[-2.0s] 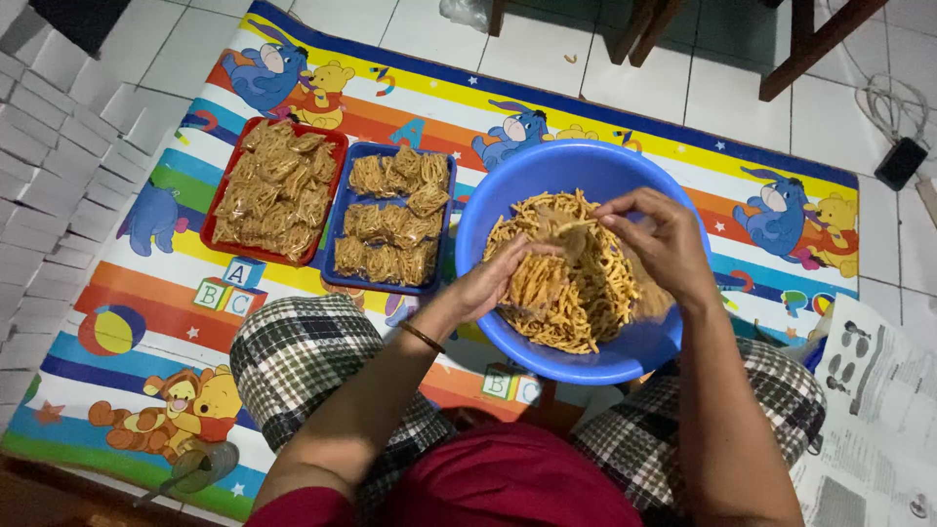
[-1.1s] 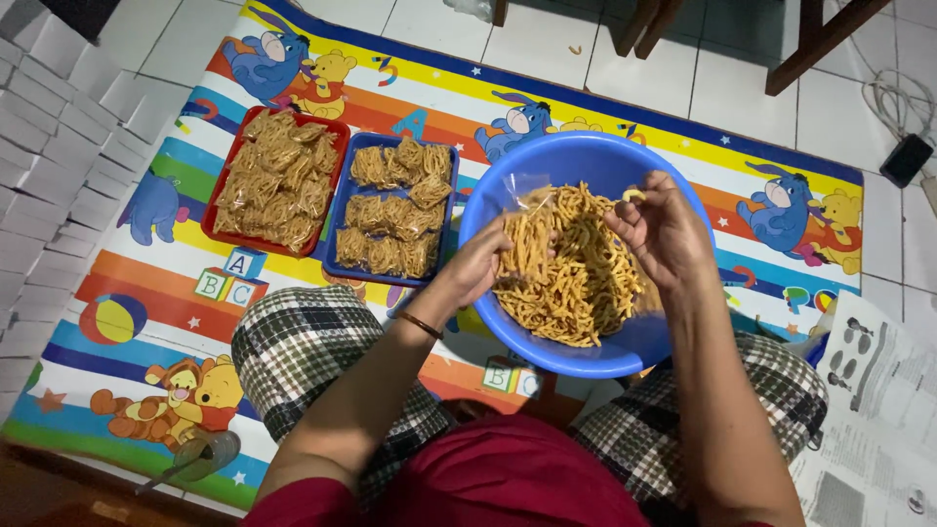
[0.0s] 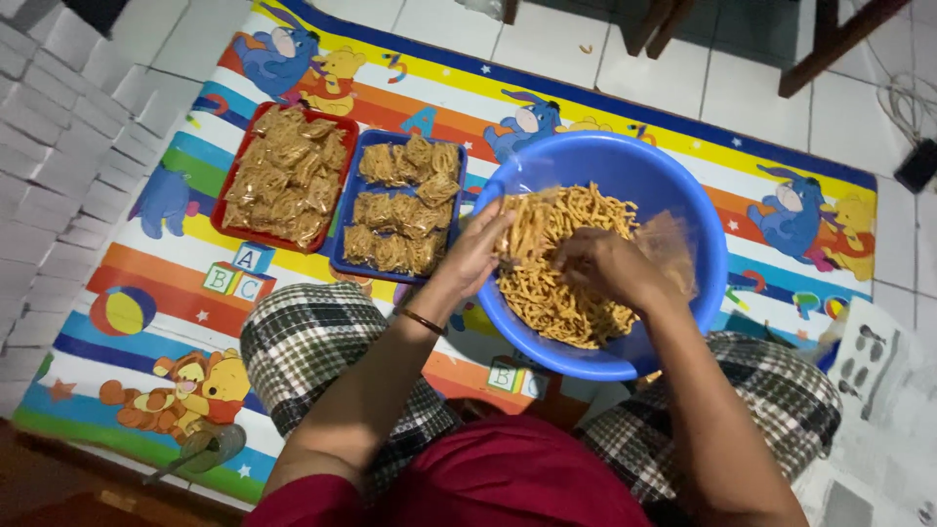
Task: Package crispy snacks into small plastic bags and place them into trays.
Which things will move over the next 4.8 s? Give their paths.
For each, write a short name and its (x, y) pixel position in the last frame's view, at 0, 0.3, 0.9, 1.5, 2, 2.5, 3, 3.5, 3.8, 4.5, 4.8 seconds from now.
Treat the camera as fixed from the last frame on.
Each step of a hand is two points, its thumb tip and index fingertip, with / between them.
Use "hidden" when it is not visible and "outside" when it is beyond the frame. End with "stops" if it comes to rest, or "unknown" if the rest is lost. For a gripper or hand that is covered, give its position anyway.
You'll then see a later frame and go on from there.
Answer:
clear plastic bag filled with snack sticks: (529, 220) (532, 222) (551, 225) (567, 245) (564, 250) (552, 252) (548, 243) (512, 232) (520, 234) (550, 289) (553, 288)
left hand: (512, 214)/(516, 193) (517, 211)/(522, 192) (544, 252)/(543, 210) (555, 275)/(554, 234) (562, 274)/(560, 238) (555, 270)/(554, 239) (551, 272)/(552, 243) (529, 228)/(520, 210) (520, 205)/(532, 202) (544, 239)/(563, 257) (561, 234)/(587, 257)
right hand: (563, 283)/(564, 269) (577, 286)/(569, 273) (650, 202)/(649, 200) (599, 217)/(614, 204) (586, 230)/(591, 223) (577, 249)/(572, 234) (600, 215)/(613, 213) (572, 268)/(571, 256) (577, 260)/(574, 252) (606, 220)/(607, 211) (624, 211)/(626, 202)

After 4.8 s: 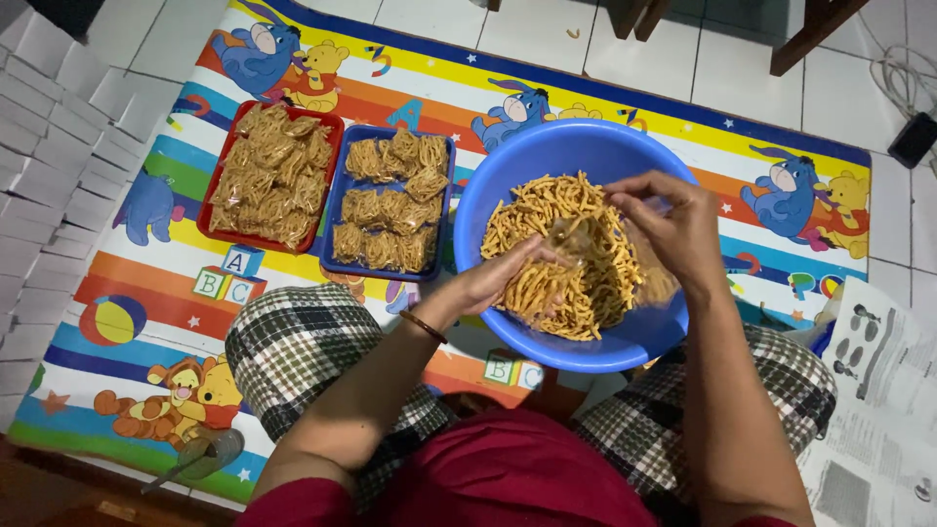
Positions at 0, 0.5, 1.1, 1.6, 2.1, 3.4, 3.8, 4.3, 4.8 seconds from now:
clear plastic bag filled with snack sticks: (539, 284) (533, 288) (534, 279) (533, 274) (533, 336) (491, 397) (493, 413) (501, 397) (561, 389)
left hand: (544, 229)/(573, 250) (528, 235)/(542, 232) (546, 290)/(554, 254) (551, 280)/(554, 252) (550, 328)/(553, 308) (466, 365)/(497, 369) (472, 377)/(498, 381) (479, 360)/(506, 358) (569, 383)/(580, 364)
right hand: (608, 202)/(610, 193) (557, 257)/(557, 251) (561, 253)/(553, 263) (563, 263)/(558, 264) (555, 311)/(560, 309) (564, 421)/(562, 368) (554, 434)/(560, 404) (574, 414)/(586, 381) (621, 385)/(628, 375)

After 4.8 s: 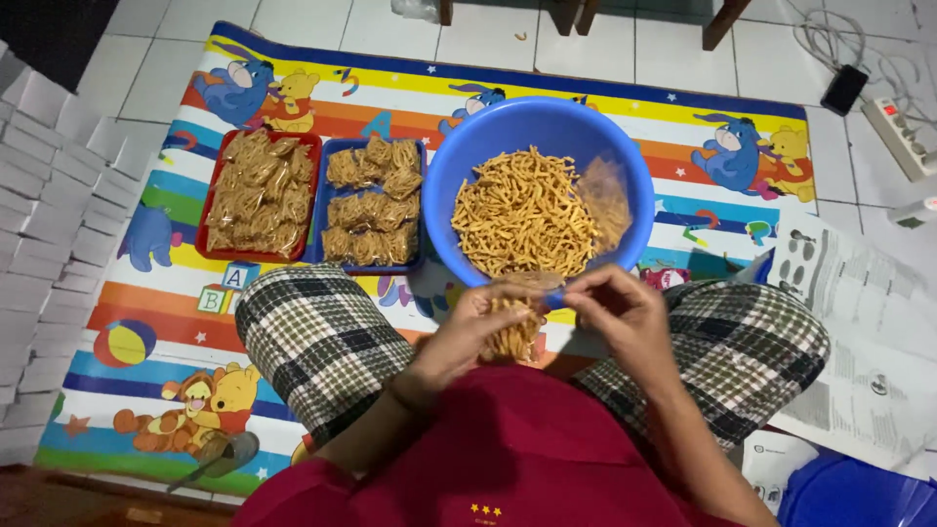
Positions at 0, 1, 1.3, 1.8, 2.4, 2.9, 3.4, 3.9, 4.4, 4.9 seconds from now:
clear plastic bag filled with snack sticks: (514, 319) (528, 351) (526, 350) (526, 352) (527, 358) (519, 361) (525, 359) (527, 367) (528, 372) (517, 349)
left hand: (521, 314)/(531, 298) (541, 322)/(542, 296) (540, 334)/(541, 300) (540, 343)/(551, 313) (540, 346)/(549, 314) (531, 346)/(539, 335) (538, 340)/(544, 328) (527, 347)/(522, 343) (507, 359)/(512, 363) (486, 325)/(495, 319)
right hand: (563, 304)/(569, 294) (542, 303)/(547, 294) (538, 303)/(542, 295) (540, 300)/(555, 299) (569, 292)/(574, 290) (721, 309)/(736, 296) (540, 345)/(538, 309) (531, 348)/(527, 336) (550, 364)/(535, 364) (509, 374)/(491, 332)

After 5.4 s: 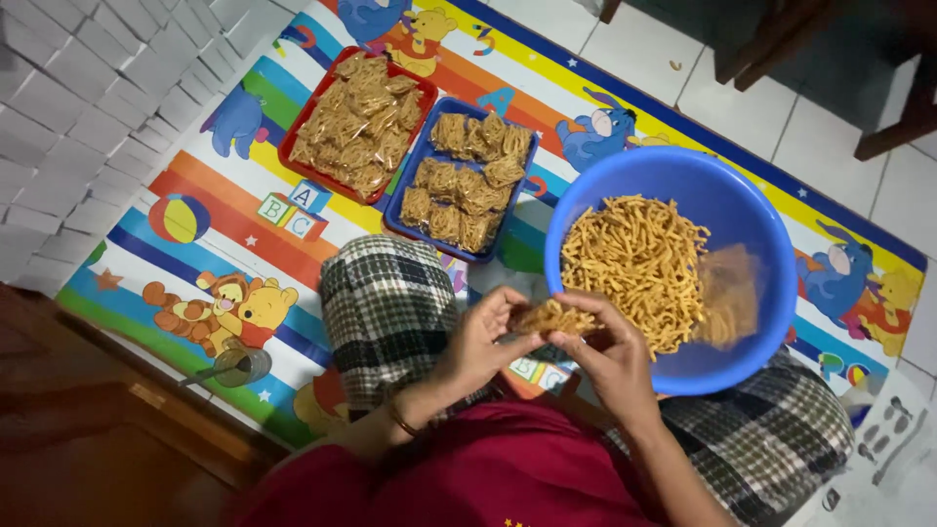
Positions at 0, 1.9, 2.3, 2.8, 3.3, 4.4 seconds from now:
clear plastic bag filled with snack sticks: (553, 319) (513, 155) (512, 164) stops
small clear plastic bag: hidden hidden (719, 269) (729, 280) (731, 273) (643, 268)
large blue plastic basin: (671, 271) (671, 271) (671, 271) (671, 271) (671, 271) (647, 254)
left hand: (549, 345)/(534, 302) (545, 156)/(558, 138) (619, 320)/(641, 301) (639, 307)/(656, 295) (709, 276)/(699, 197) (642, 232)/(645, 224)
right hand: (546, 343)/(557, 301) outside (741, 269)/(749, 235) (758, 261)/(760, 261) (758, 235)/(766, 223) (749, 245)/(769, 209)

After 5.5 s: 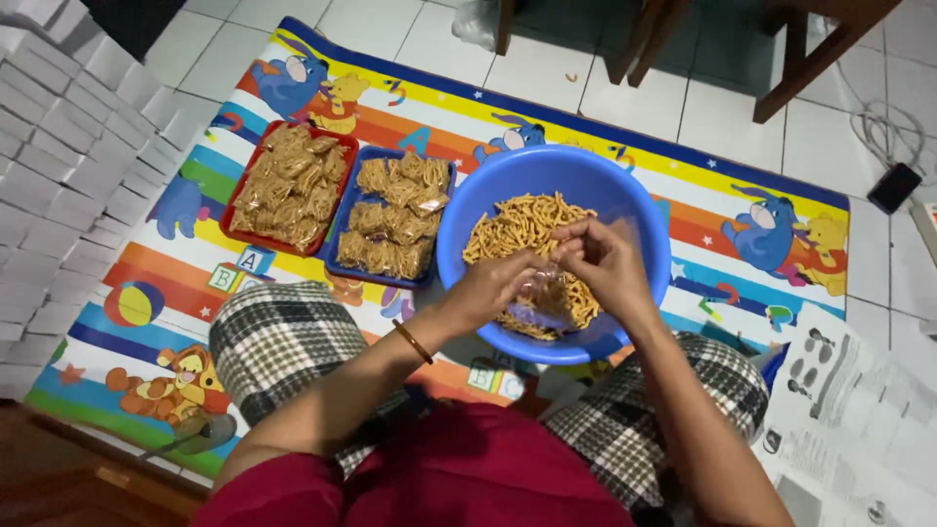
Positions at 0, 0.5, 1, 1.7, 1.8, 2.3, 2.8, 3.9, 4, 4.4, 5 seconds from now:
small clear plastic bag: (542, 288) (522, 247) (549, 228) (515, 236) (511, 239) (514, 255) (523, 261) (507, 247) (508, 246) (519, 250) (530, 256)
handful of crispy snack sticks: hidden hidden hidden (550, 305) (543, 299) (560, 290) (574, 273) (569, 266) (566, 265) (560, 262) (550, 258)
left hand: (532, 284)/(545, 275) (512, 250)/(506, 259) (533, 221)/(532, 236) (496, 239)/(507, 239) (507, 247)/(513, 243) (512, 263)/(524, 256) (530, 277)/(538, 260) (533, 277)/(554, 249) (530, 278)/(553, 253) (535, 276)/(552, 248) (533, 272)/(550, 245)
right hand: (558, 263)/(557, 234) (654, 366)/(648, 344) unknown

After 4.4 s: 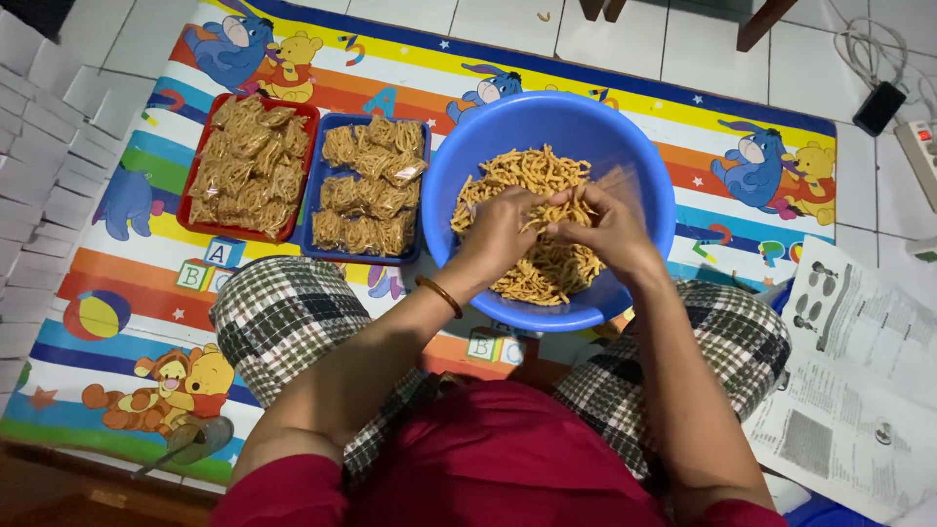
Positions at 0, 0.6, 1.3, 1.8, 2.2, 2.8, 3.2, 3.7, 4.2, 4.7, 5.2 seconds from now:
small clear plastic bag: (508, 205) (520, 211) (520, 209) (526, 216) (522, 205) (521, 207) (529, 201) (559, 213) (557, 206) stops
handful of crispy snack sticks: (553, 214) (542, 210) (540, 210) (542, 218) (531, 205) (530, 206) (533, 201) (554, 217) stops
left hand: (527, 231)/(543, 199) (525, 228)/(540, 197) (526, 222)/(534, 185) (534, 225)/(549, 185) (529, 218)/(537, 181) (522, 212)/(539, 177) (526, 213)/(541, 175) (536, 219)/(551, 178) (544, 217)/(548, 172) (536, 200)/(547, 156) (530, 198)/(549, 153)
right hand: (548, 231)/(557, 203) (550, 218)/(560, 202) (550, 228)/(550, 213) (550, 234)/(546, 210) (547, 213)/(539, 200) (535, 217)/(530, 207) (549, 213)/(536, 205) (613, 159)/(605, 149) (593, 166)/(578, 159) (578, 164)/(573, 161) (556, 204)/(545, 195)

